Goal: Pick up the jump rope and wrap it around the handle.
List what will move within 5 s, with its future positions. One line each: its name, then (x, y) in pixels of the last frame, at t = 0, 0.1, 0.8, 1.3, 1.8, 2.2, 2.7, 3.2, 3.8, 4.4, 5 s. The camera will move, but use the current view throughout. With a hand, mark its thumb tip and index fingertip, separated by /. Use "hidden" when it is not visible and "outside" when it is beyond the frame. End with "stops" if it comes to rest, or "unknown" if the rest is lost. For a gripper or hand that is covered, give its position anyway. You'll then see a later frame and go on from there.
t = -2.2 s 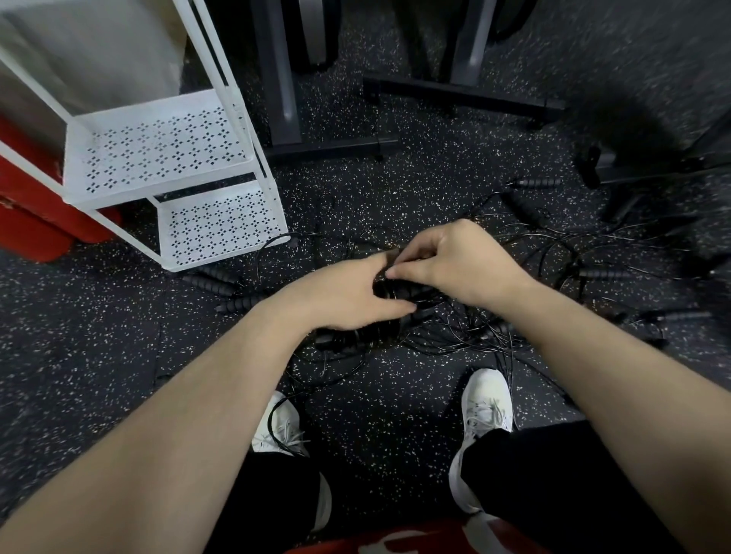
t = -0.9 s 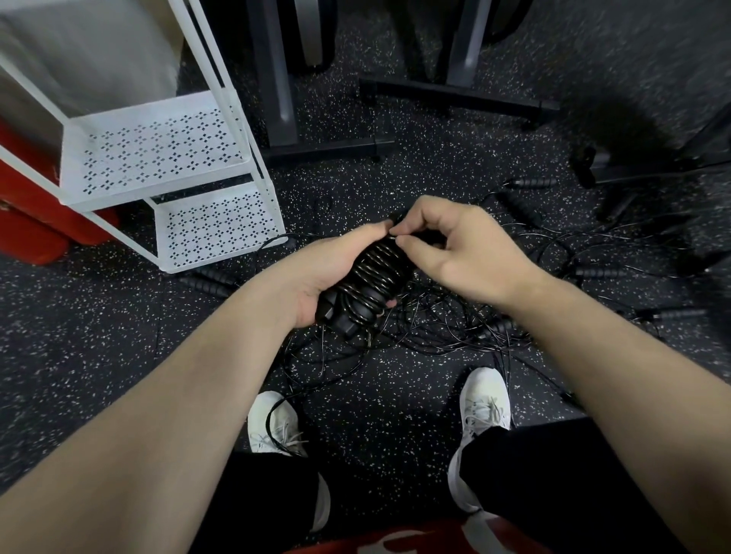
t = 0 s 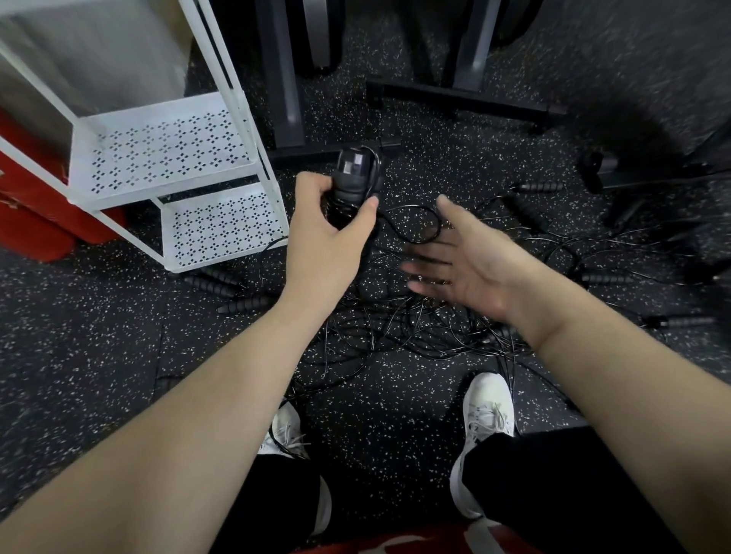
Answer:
black jump rope with foam handles: (355, 183) (369, 190) (407, 244) (395, 245) (394, 252) (398, 256) (401, 254) (405, 239) (417, 250) (414, 279) (405, 272)
left hand: (374, 200)/(347, 189) (386, 210)/(363, 191) (410, 230)/(401, 213) (392, 208)/(388, 213) (383, 212)/(385, 221) (390, 207)/(393, 219) (391, 209)/(390, 220) (401, 225)/(392, 226) (444, 256)/(408, 240) (439, 247)/(410, 254) (384, 209)/(406, 231)
right hand: (435, 202)/(414, 236) (443, 204)/(413, 235) (453, 177)/(463, 164) (429, 212)/(424, 192) (415, 221)/(410, 204) (416, 213)/(414, 198) (416, 217)/(438, 187) (431, 210)/(438, 187) (426, 208)/(424, 204) (459, 199)/(453, 194) (419, 241)/(409, 222)

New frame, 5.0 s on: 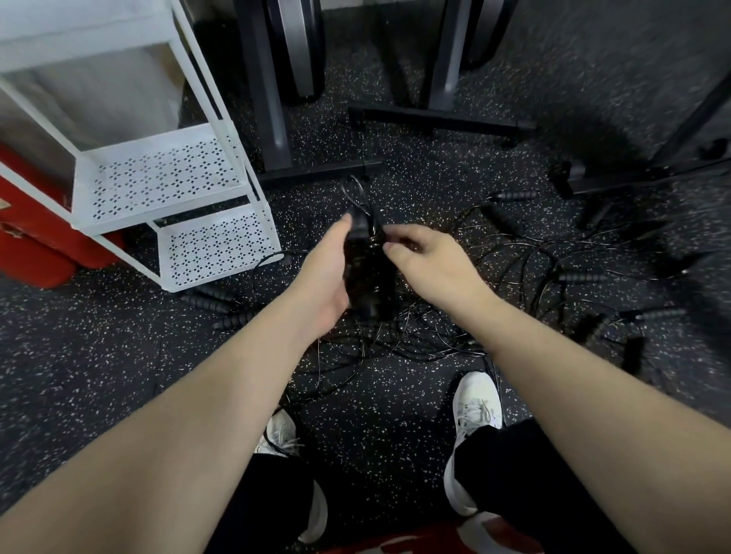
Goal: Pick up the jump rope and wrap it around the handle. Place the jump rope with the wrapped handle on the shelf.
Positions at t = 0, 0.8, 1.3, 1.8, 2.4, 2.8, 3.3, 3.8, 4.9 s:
black jump rope with foam handles: (368, 265) outside hidden hidden hidden outside hidden hidden hidden
left hand: (356, 217)/(377, 235) (309, 7)/outside unknown
right hand: (387, 242)/(380, 227) (351, 35)/(353, 54) unknown

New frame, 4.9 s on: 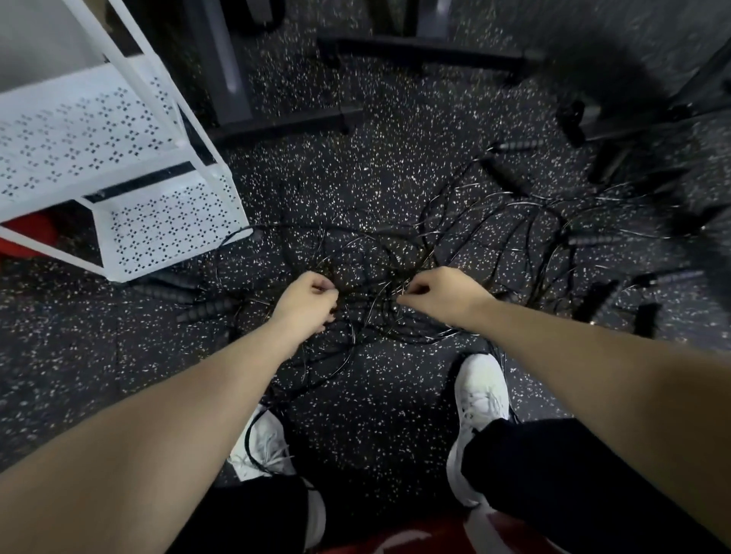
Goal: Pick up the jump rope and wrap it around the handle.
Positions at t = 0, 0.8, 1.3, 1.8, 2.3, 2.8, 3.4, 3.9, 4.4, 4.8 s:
black jump rope with foam handles: (504, 176) (394, 302) (375, 315) (375, 297) (383, 302) (360, 323) (419, 256) (378, 264) (392, 267) (390, 259)
left hand: (332, 289)/(332, 284) (355, 322)/(346, 317) (358, 301)/(355, 302) (373, 288)/(364, 292) (377, 276)/(377, 282) (354, 265)/(370, 274) (426, 295)/(402, 317) (423, 304)/(435, 310) (370, 249)/(389, 253) (339, 247)/(330, 260)
right hand: (398, 295)/(407, 306) (391, 346)/(398, 360) (378, 331)/(382, 345) (398, 302)/(382, 291) (368, 342)/(368, 332) (371, 369)/(371, 363) (416, 279)/(414, 273) (387, 261)/(410, 294) (422, 292)/(411, 250) (405, 268)/(409, 291)

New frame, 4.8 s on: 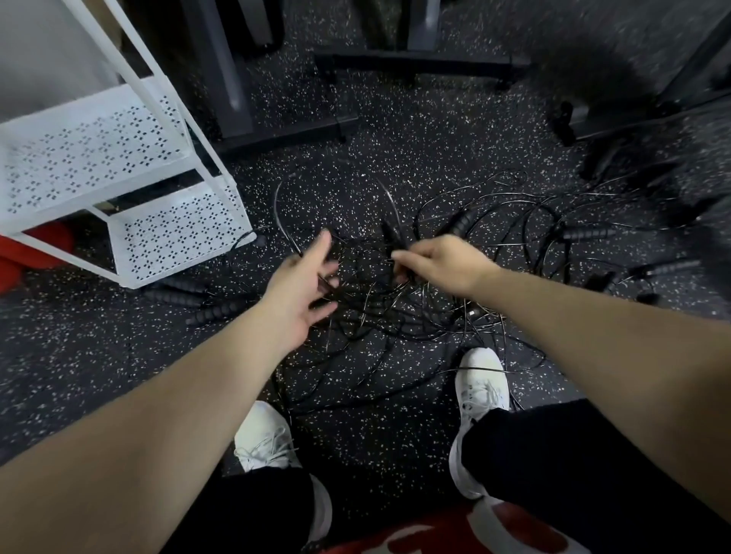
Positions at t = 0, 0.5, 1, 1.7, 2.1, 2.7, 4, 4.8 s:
black jump rope with foam handles: (388, 257) (392, 280) (399, 284) (415, 311) (420, 308) (421, 301) (438, 365) (421, 383)
left hand: (331, 235)/(325, 251) (413, 280)/(416, 289) (358, 290)/(375, 291) (392, 342)/(407, 346) (403, 312)/(409, 319) (329, 247)/(337, 252) (452, 324)/(457, 312) (465, 347)/(471, 354)
right hand: (395, 254)/(400, 278) (373, 241)/(374, 264) (407, 315)/(407, 282) (428, 266)/(434, 264) (440, 295)/(425, 277) (402, 259)/(416, 297) (478, 191)/(453, 232) (444, 232)/(423, 267)

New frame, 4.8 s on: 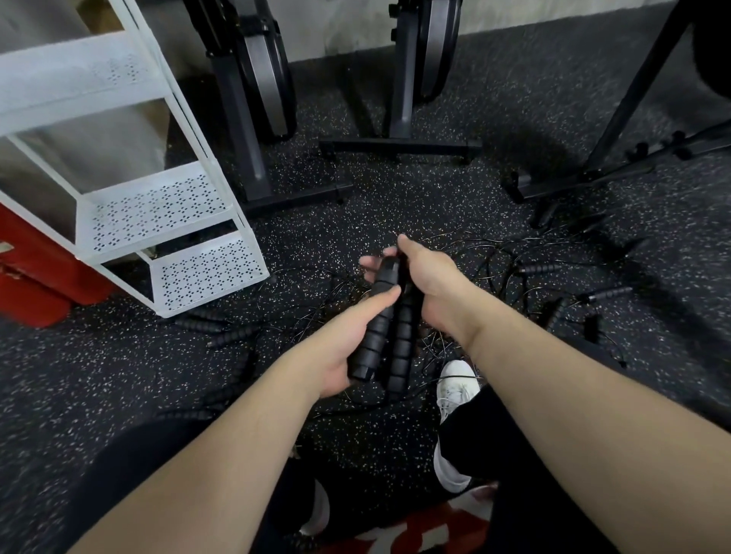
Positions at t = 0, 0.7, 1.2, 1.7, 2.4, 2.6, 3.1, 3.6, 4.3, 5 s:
black jump rope with foam handles: (386, 326) (372, 252) (359, 240) (359, 234) (340, 224) (337, 220) (312, 211) (298, 222) (300, 216) (338, 229)
left hand: (404, 291)/(416, 307) (381, 259)/(378, 261) (365, 246)/(370, 243) (346, 215)/(370, 245) (354, 220)/(365, 227) (349, 216)/(357, 225) (338, 215)/(341, 220) (315, 203)/(328, 215) (311, 205)/(328, 214) (355, 237)/(370, 243)
right hand: (397, 239)/(385, 257) (407, 198)/(422, 217) (399, 183)/(403, 216) (402, 201)/(401, 207) (368, 213)/(354, 197) (361, 223)/(349, 205) (333, 245)/(323, 227) (336, 248)/(318, 230) (344, 239)/(351, 266) (361, 259)/(389, 262)

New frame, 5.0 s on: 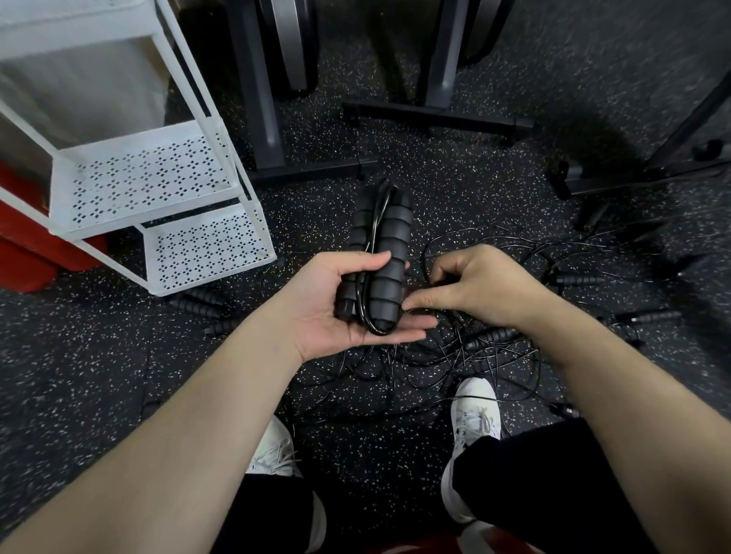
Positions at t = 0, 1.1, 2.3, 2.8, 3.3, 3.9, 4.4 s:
black jump rope with foam handles: (377, 254) (392, 270) (403, 352) (360, 269) (354, 235) (360, 221) (367, 196)
left hand: (400, 270)/(420, 280) (410, 300)/(425, 295) (398, 381)/(385, 357) (376, 313)/(373, 288) (389, 287)/(382, 251) (382, 266)/(375, 234) (341, 220)/(367, 225)
right hand: (405, 301)/(439, 301) (410, 301)/(426, 297) (355, 270)/(398, 304) (353, 271)/(369, 294) (369, 269)/(401, 300) (398, 256)/(409, 287) (397, 255)/(391, 277)

